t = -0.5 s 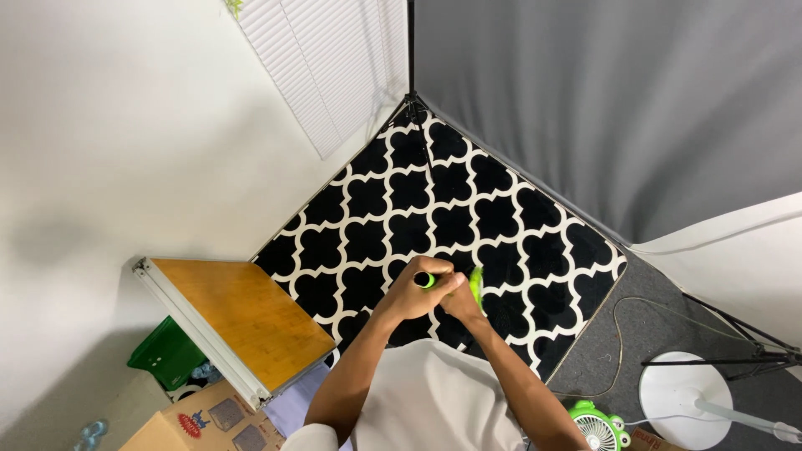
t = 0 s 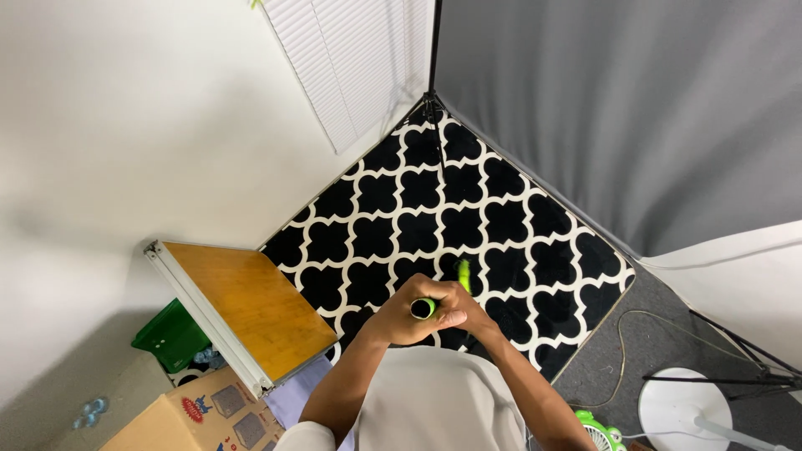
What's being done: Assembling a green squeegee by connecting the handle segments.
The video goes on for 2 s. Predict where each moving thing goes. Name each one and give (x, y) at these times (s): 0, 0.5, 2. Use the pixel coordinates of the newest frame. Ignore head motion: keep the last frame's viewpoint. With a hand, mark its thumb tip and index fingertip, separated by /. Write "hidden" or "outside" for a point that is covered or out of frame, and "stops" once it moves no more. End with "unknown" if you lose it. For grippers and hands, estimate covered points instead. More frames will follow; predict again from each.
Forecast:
green squeegee broom with long handle: (464, 278) (503, 300) (433, 250)
left hand: (463, 316)/(430, 316) (492, 303)/(489, 303) (495, 320)/(469, 317)
right hand: (434, 312)/(441, 305) (457, 302)/(461, 300) (451, 291)/(456, 289)

